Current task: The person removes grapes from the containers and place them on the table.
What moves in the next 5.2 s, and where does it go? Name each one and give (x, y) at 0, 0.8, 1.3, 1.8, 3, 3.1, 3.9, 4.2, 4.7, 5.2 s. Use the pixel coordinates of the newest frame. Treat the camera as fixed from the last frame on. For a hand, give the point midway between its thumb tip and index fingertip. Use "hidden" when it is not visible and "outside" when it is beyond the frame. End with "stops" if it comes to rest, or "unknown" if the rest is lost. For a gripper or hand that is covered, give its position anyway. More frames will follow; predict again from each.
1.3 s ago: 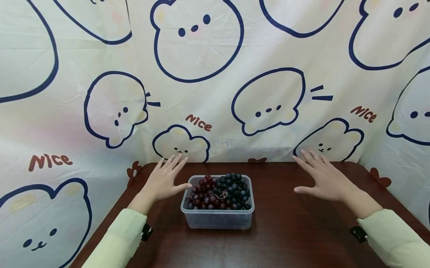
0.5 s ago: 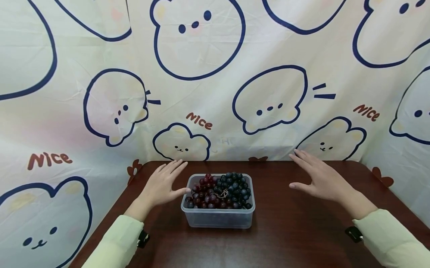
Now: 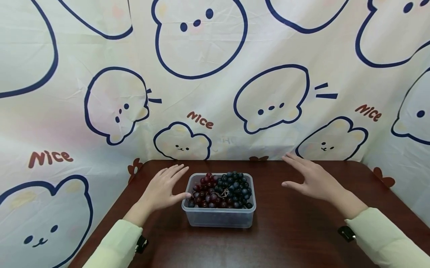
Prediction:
left hand: (185, 181) (186, 192) stops
right hand: (279, 172) (259, 178) (245, 182) (235, 183) (228, 183) (227, 182) (223, 184) stops

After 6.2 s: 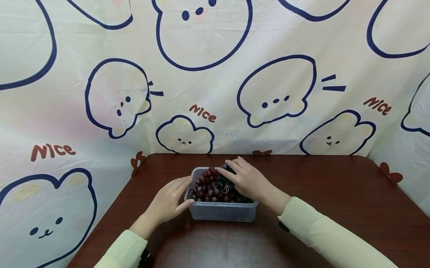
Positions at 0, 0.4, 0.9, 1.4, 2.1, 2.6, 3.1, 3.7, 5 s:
dark blue-black grape bunch: (233, 179) (233, 178) (234, 175) (235, 170) (242, 159) (254, 154) (269, 152) (278, 153) (277, 160)
right hand: (221, 174) (220, 172) (223, 168) (225, 163) (234, 151) (248, 146) (263, 144) (273, 145) (271, 152)

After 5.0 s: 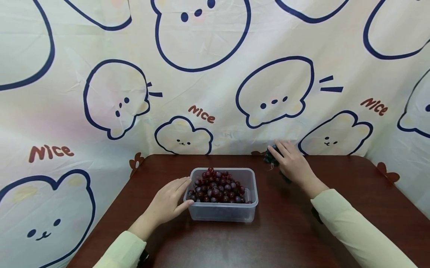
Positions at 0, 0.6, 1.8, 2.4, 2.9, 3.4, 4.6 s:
dark blue-black grape bunch: (276, 160) (273, 163) (273, 167) stops
right hand: (270, 152) (267, 155) (267, 160) (264, 163) (264, 165) stops

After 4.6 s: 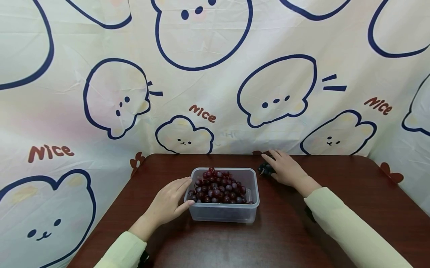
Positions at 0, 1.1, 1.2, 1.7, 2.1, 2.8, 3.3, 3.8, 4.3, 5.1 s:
right hand: (262, 164) (259, 163) (255, 164) (238, 167) (224, 176) (209, 190) (207, 194) (207, 195) (206, 193) (209, 196)

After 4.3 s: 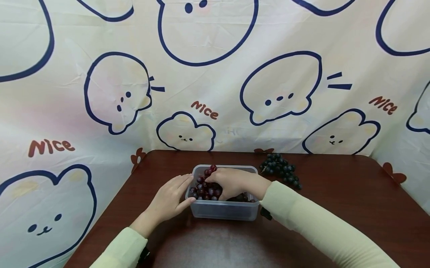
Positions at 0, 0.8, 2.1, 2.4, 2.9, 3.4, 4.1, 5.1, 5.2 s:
red grape bunch with long stem: (213, 191) (213, 191) (214, 183) (215, 183) (215, 181) (216, 180) (217, 177) (221, 171) (221, 170)
right hand: (207, 191) (210, 194) (214, 185) (215, 184) (214, 180) (216, 175) (217, 173) (222, 167) (223, 166)

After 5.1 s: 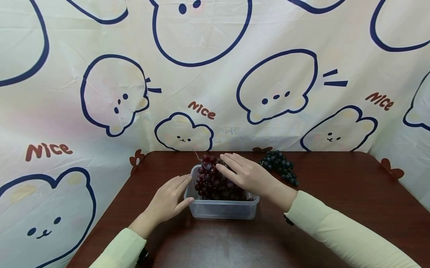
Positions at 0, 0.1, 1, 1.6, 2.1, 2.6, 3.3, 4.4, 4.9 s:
red grape bunch with long stem: (218, 170) (218, 170) (233, 154) (252, 144) (269, 141) (290, 141) (314, 143) (327, 155) (326, 161)
right hand: (219, 166) (220, 166) (237, 153) (259, 143) (276, 143) (298, 142) (320, 145) (332, 159) (330, 162)

